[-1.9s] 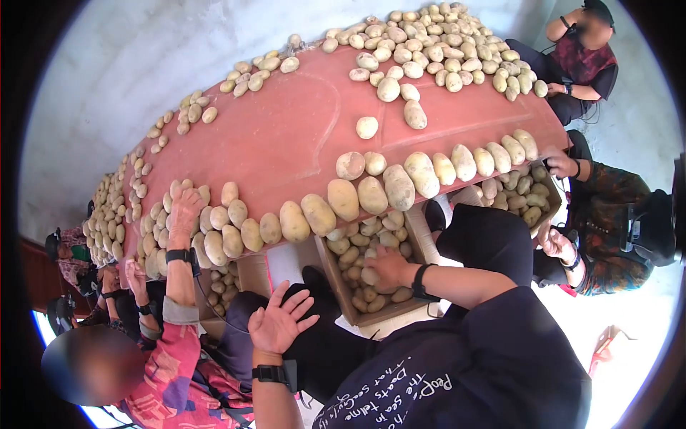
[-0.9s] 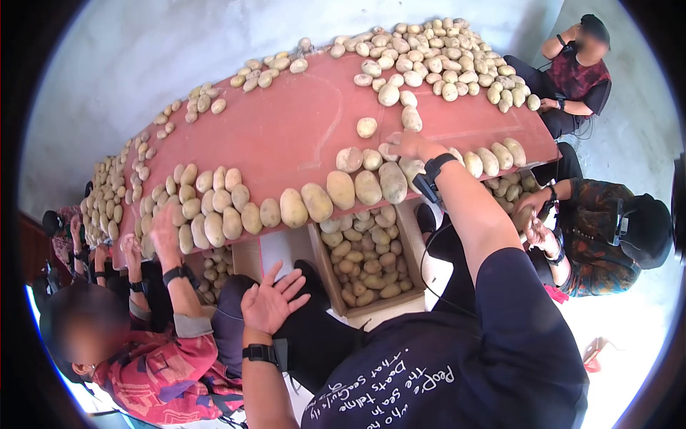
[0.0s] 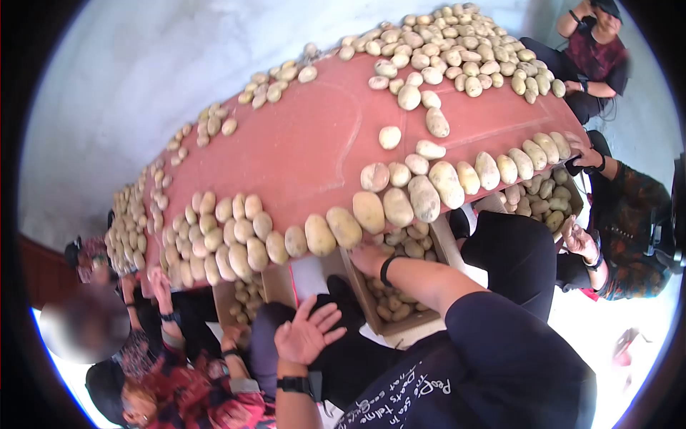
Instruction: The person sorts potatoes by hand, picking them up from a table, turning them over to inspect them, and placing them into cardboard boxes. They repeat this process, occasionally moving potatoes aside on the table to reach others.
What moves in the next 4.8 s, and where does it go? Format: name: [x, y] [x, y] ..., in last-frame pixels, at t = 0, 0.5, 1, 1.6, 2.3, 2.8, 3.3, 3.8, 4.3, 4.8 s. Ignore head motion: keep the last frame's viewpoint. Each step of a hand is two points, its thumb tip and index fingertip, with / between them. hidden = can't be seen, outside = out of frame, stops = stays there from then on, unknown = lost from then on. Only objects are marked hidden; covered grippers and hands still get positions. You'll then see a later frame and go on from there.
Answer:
yellowish oval potato: hidden hidden hidden [466, 146] [448, 149] stops
right hand: [358, 260]/[352, 252] [358, 257]/[351, 248] [388, 273]/[377, 256] [463, 165]/[466, 132] [448, 141]/[446, 131] [422, 275]/[419, 269] [395, 241]/[396, 222] [394, 235]/[395, 217] [399, 250]/[394, 231] [354, 275]/[346, 248]

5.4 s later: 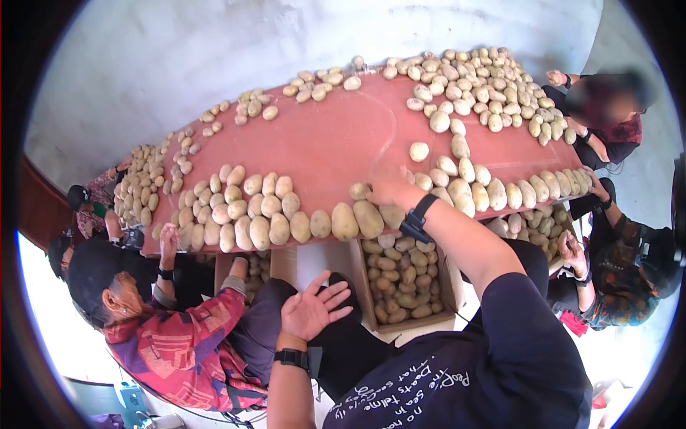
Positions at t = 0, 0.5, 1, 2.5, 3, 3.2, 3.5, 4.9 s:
yellow oval potato: [360, 191] [340, 191] stops
yellow oval potato: hidden hidden hidden [390, 293] [352, 187] [357, 186] [367, 192] [367, 192]
small oblong spotted potato: hidden hidden hidden hidden hidden hidden [377, 151] [385, 166]
right hand: [370, 196]/[371, 184] [406, 265]/[404, 264] [407, 278]/[404, 268] [395, 298]/[395, 288] [352, 195]/[355, 185] [356, 187]/[361, 182] [377, 162]/[387, 154] [381, 238]/[387, 226]

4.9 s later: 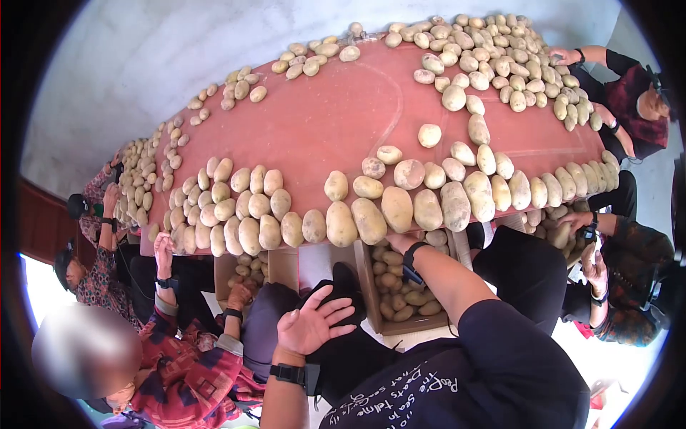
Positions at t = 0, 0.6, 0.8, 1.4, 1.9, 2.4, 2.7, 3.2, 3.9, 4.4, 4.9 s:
pale oval potato: hidden [398, 279] [419, 162] [416, 151] stops
right hand: [386, 231]/[393, 217] [403, 288]/[397, 268] [422, 182]/[424, 158] [432, 178]/[419, 166] [508, 215]/[500, 214] [523, 214]/[499, 208] [524, 215]/[498, 213] [518, 215]/[497, 209] [516, 214]/[498, 211] [493, 213]/[499, 217] [507, 207]/[499, 211]

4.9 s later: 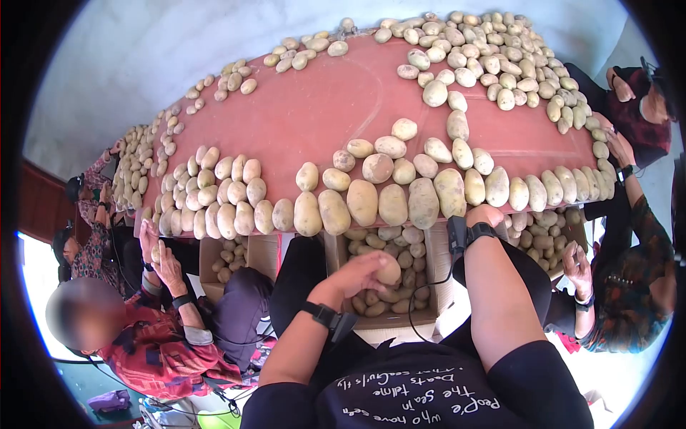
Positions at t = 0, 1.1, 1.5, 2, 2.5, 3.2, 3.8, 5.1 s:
round tan potato: [386, 269] [354, 164] stops
left hand: [383, 260]/[390, 260] [372, 261]/[363, 245] [383, 266]/[372, 255] [293, 200]/[285, 198] [290, 195]/[285, 196] [360, 237]/[362, 226] [362, 241]/[363, 227] [272, 186]/[263, 175]
right hand: [489, 209]/[481, 212] [476, 211]/[478, 215] [477, 217]/[483, 217] [475, 216]/[480, 218] [478, 205]/[481, 212] [474, 219]/[479, 217] [480, 218]/[486, 219] [474, 217]/[478, 220]

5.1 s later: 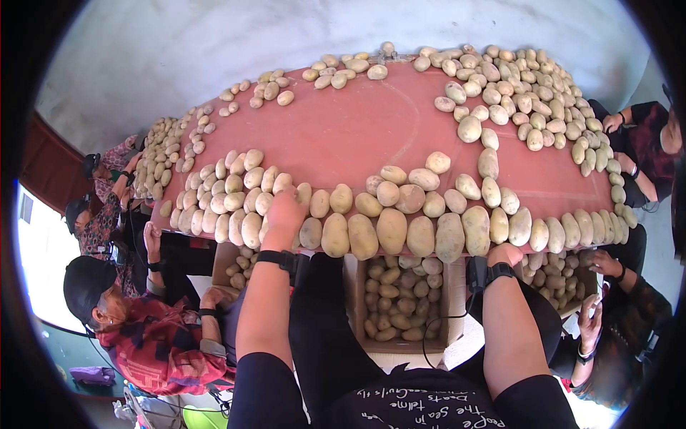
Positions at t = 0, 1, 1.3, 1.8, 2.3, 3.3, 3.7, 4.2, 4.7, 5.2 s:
knobby yellow potato: hidden hidden hidden [406, 287] [350, 233] [359, 207] stops
left hand: [303, 203]/[295, 191] [387, 286]/[384, 266] [392, 292]/[384, 277] [402, 302]/[395, 288] [352, 256]/[356, 228] [312, 190]/[314, 183] [359, 279]/[367, 279] [414, 263]/[407, 253] [402, 274]/[401, 263] [406, 293]/[412, 276]
right hand: [493, 254]/[497, 257] [512, 247]/[510, 249] [512, 247]/[509, 248] [512, 246]/[508, 247] [514, 251]/[505, 245] [512, 251]/[503, 248] [510, 249]/[501, 250] [504, 242]/[504, 248] [510, 246]/[504, 248] [510, 251]/[504, 251]

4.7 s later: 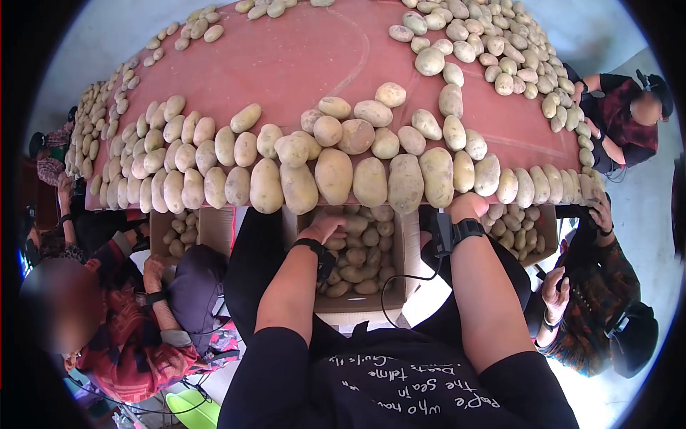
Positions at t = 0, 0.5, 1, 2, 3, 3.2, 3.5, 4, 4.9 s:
oblong greenish-tan potato: hidden hidden hidden [265, 122] [281, 120] [282, 119] [291, 117] [288, 120] [300, 135]
left hand: [349, 223]/[347, 210] [355, 243]/[360, 223] [353, 249]/[366, 233] [277, 132]/[268, 90] [273, 130]/[267, 111] [273, 131]/[266, 112] [267, 129]/[272, 105] [266, 149]/[265, 105] [364, 337]/[359, 295]
right hand: [468, 193]/[461, 194] [471, 200]/[463, 198] [474, 196]/[470, 197] [471, 191]/[463, 194] [445, 204]/[453, 207] [463, 194]/[459, 201] [477, 206]/[459, 199] [482, 205]/[459, 198] [342, 242]/[311, 261]

